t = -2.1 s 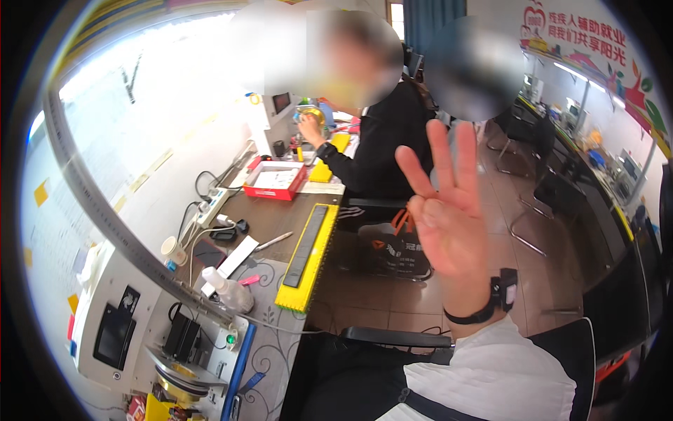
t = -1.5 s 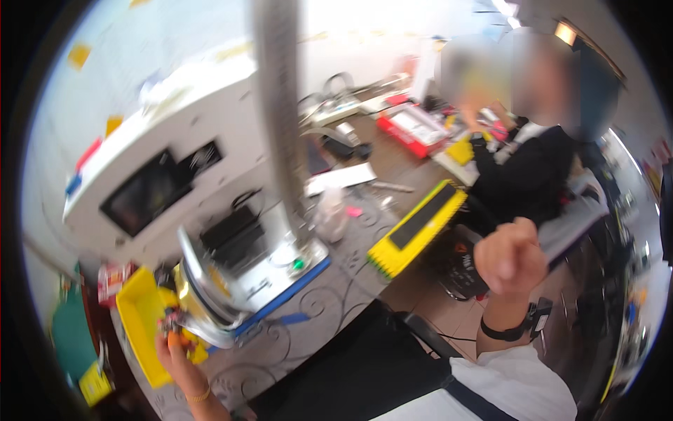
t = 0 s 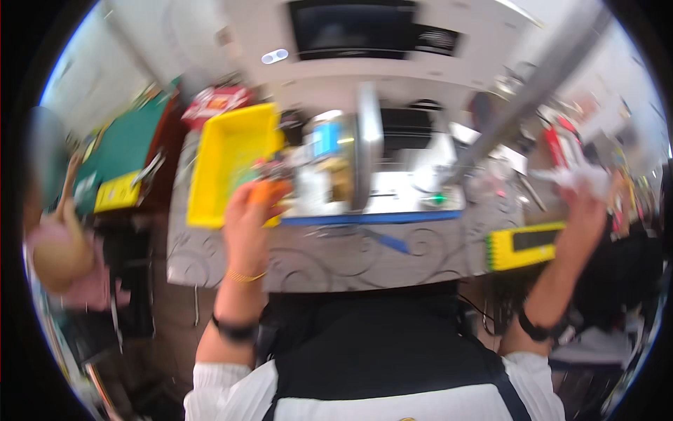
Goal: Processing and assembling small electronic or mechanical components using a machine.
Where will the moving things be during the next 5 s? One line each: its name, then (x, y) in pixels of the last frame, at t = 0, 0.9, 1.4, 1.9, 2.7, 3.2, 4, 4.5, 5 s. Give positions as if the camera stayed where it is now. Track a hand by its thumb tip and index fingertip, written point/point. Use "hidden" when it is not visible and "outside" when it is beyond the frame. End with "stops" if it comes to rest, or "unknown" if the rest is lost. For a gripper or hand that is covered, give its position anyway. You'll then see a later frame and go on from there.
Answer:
white plastic glue bottle with nozzle: (576, 180) (287, 136) (287, 136) (301, 125) (546, 187) (551, 156) (506, 158) stops
small gray thread snips: (336, 229) (336, 229) (336, 229) (336, 229) (336, 229) (336, 229) (320, 234) (346, 212) (307, 176)
left hand: (263, 186)/(271, 183) (285, 199)/(276, 194) (285, 199)/(275, 193) unknown
right hand: (582, 181)/(581, 173) (319, 145)/(348, 110) (321, 143)/(348, 110) (333, 129)/(359, 97) (531, 194)/(537, 174) (541, 154)/(556, 154) (336, 246)/(333, 235) (344, 218)/(343, 204) (313, 188)/(321, 173)

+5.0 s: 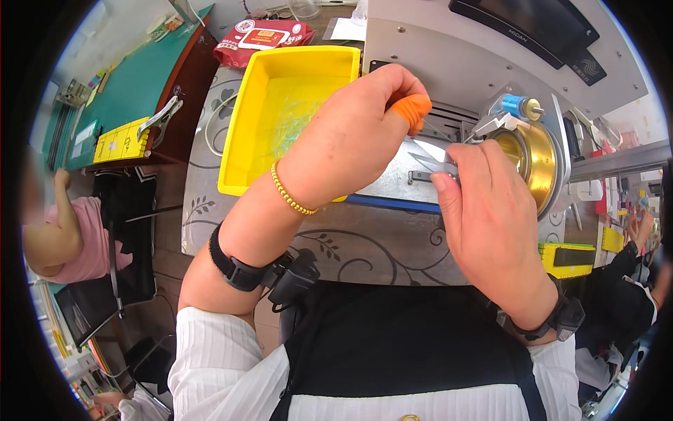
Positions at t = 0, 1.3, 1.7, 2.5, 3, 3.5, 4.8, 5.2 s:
small gray thread snips: (435, 161) (400, 202) (414, 229) stops
left hand: (418, 104)/(416, 108) (340, 81)/(337, 76) (296, 124)/(295, 111) (288, 135)/(299, 117) (265, 137)/(293, 126) (547, 283)/(560, 246) (532, 218)/(525, 219) (517, 227)/(509, 226)
right hand: (441, 179)/(456, 165) (405, 221)/(419, 204) (429, 149)/(433, 142) (429, 161)/(430, 145) (410, 149)/(416, 143) (590, 215)/(588, 207) (574, 190)/(571, 187) (560, 194)/(556, 183)

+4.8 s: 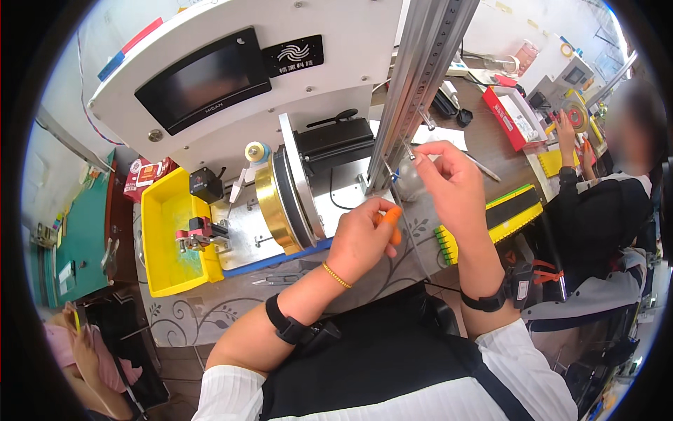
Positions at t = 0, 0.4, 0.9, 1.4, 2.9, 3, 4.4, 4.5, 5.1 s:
left hand: (398, 213)/(397, 216) (394, 228)/(391, 230) (402, 246)/(403, 244) (433, 264)/(447, 228) (444, 271)/(453, 258) (446, 269)/(455, 256) (407, 169)/(415, 168) (398, 180)/(407, 179) (361, 239)/(367, 246)
right hand: (420, 160)/(419, 158) (412, 173)/(408, 164) (484, 158)/(478, 143) (593, 316)/(593, 316) (466, 259)/(466, 260) (468, 258)/(468, 257) (436, 120)/(433, 124) (441, 119)/(438, 122) (422, 166)/(415, 171)

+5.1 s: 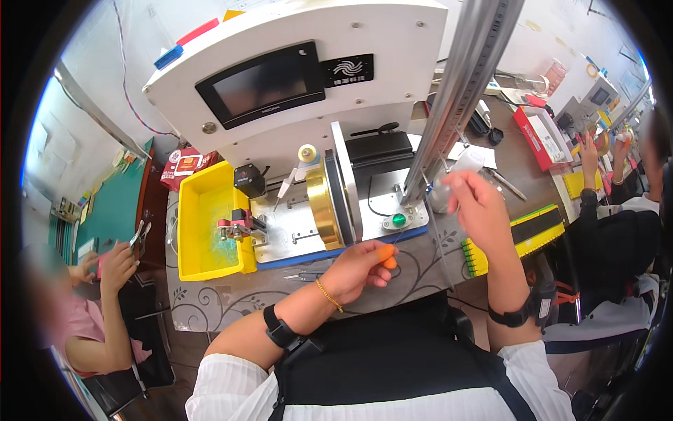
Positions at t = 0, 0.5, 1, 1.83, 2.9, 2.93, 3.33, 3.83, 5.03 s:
left hand: (390, 245)/(395, 252) (338, 267)/(341, 264) (343, 192)/(357, 180) (301, 236)/(301, 234) (304, 265)/(320, 259) (305, 259)/(325, 255) (282, 201)/(298, 193) (293, 216)/(306, 206) (283, 215)/(291, 209)
right hand: (451, 179)/(445, 184) (426, 187)/(415, 191) (381, 180)/(374, 177) (325, 245)/(304, 223) (266, 209)/(268, 199) (263, 195)/(265, 186) (300, 138)/(329, 136) (276, 203)/(272, 197) (285, 233)/(267, 214)

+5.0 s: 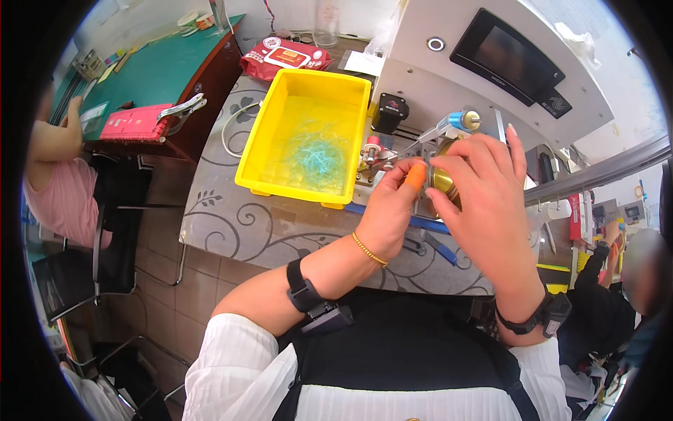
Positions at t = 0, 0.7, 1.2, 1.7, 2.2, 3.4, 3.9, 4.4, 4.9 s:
left hand: (421, 169)/(427, 168) (403, 168)/(423, 165) (370, 168)/(374, 176) (355, 169)/(359, 167) (318, 159)/(319, 137) (327, 156)/(329, 143) (324, 156)/(327, 149) (323, 157)/(327, 153) (321, 157)/(327, 146)
right hand: (443, 192)/(446, 165) (443, 169)/(446, 167) (428, 262)/(433, 242) (448, 269)/(454, 261) (442, 265)/(448, 256) stops

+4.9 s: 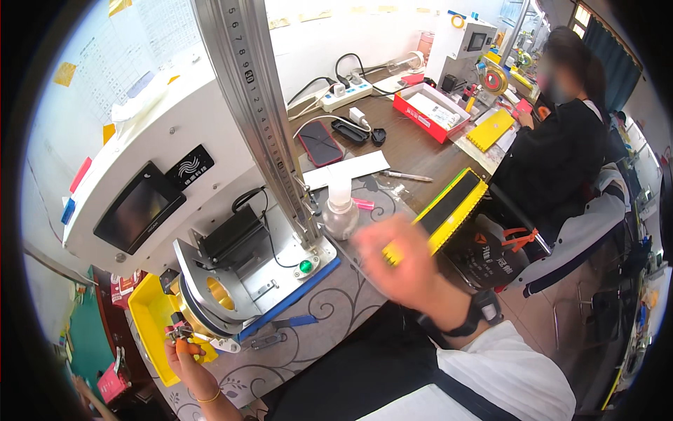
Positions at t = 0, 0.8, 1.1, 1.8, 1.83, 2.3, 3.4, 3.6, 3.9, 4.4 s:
white plastic glue bottle with nozzle: (340, 193) (363, 161) (423, 137) (185, 289) (184, 290) (183, 287) (183, 283) (253, 261) (418, 159) (314, 207)
left hand: (177, 340)/(176, 328) (186, 333)/(192, 331) (191, 339)/(193, 335) (205, 339)/(199, 339) (205, 339)/(199, 339) (205, 338)/(198, 337) (202, 337)/(199, 335) (207, 336)/(201, 335) (197, 344)/(193, 344) (195, 342)/(191, 340)
right hand: (359, 252)/(359, 237) (366, 169)/(372, 157) (436, 133)/(423, 126) (184, 308)/(176, 265) (184, 308)/(176, 265) (181, 305)/(174, 265) (181, 299)/(175, 262) (254, 273)/(253, 210) (420, 156)/(429, 137) (299, 318)/(295, 310)

